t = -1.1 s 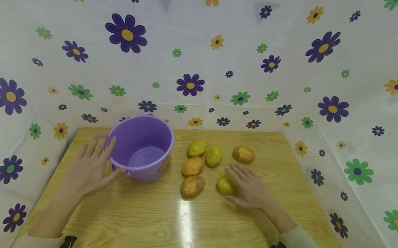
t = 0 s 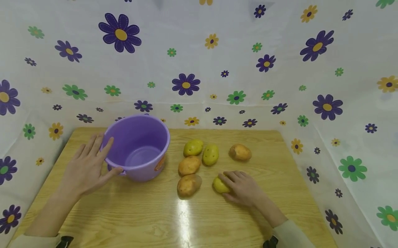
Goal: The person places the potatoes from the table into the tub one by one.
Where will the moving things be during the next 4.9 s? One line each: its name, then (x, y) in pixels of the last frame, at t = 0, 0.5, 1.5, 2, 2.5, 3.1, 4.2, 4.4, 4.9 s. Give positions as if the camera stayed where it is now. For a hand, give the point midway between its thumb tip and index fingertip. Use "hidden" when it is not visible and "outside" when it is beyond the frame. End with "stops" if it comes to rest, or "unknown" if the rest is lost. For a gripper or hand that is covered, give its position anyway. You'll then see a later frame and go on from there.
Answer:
yellow-green potato: (222, 185) (222, 180) (209, 164) (195, 155) (177, 145) (156, 140) (136, 143) (135, 146) (143, 162)
right hand: (221, 183) (221, 178) (208, 163) (195, 156) (177, 145) (157, 140) (137, 143) stops

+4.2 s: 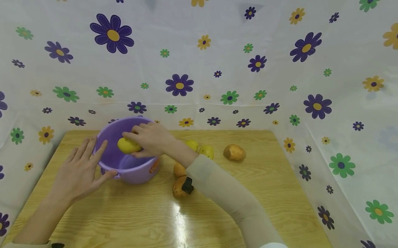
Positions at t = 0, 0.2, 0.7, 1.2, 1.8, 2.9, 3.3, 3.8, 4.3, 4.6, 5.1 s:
yellow-green potato: (130, 145) (129, 147) (137, 164) stops
right hand: (132, 145) (131, 147) (129, 146) (135, 145) (152, 157) (178, 185) (181, 188) stops

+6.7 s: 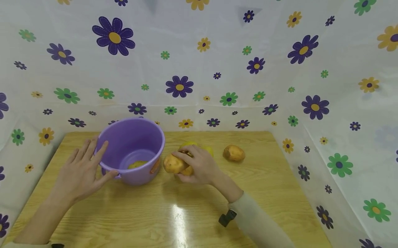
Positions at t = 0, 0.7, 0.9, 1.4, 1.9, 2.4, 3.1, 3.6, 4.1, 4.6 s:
brown potato with dark patches: (175, 163) (164, 152) (160, 148) (145, 144) (133, 144) (129, 147) (131, 154) (129, 158) stops
right hand: (177, 163) (166, 152) (161, 149) (148, 144) (137, 145) (132, 148) (131, 150) (134, 146) (144, 151) (156, 155)

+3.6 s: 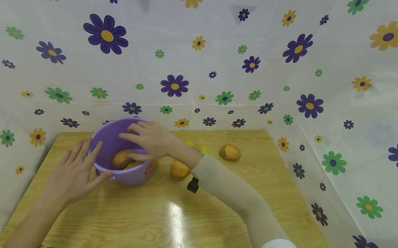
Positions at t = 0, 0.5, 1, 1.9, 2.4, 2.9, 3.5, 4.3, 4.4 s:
right hand: (128, 146) (138, 151) (151, 155) (174, 165) (177, 167) (177, 168) (177, 168) (179, 164) (179, 162)

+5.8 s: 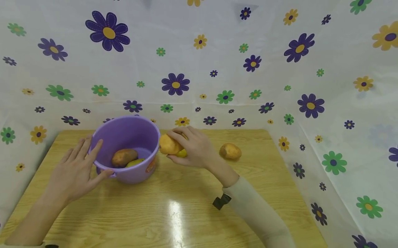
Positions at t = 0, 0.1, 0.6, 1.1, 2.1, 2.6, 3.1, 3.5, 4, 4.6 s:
orange-brown potato: (170, 144) (167, 143) (148, 141) (134, 144) (128, 152) (140, 148) stops
right hand: (170, 144) (166, 143) (148, 142) (136, 146) (126, 149) (131, 148) (151, 147) (163, 151) (167, 154) (173, 152)

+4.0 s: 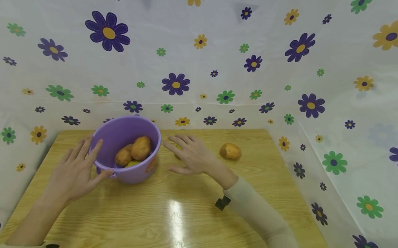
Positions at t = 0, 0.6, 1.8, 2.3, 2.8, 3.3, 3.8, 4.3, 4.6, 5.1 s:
yellow-green potato: (188, 149) (188, 149) (182, 150) (180, 150) (180, 150) (179, 150) (179, 149) (178, 147) stops
right hand: (168, 155) (173, 152) (179, 149) stops

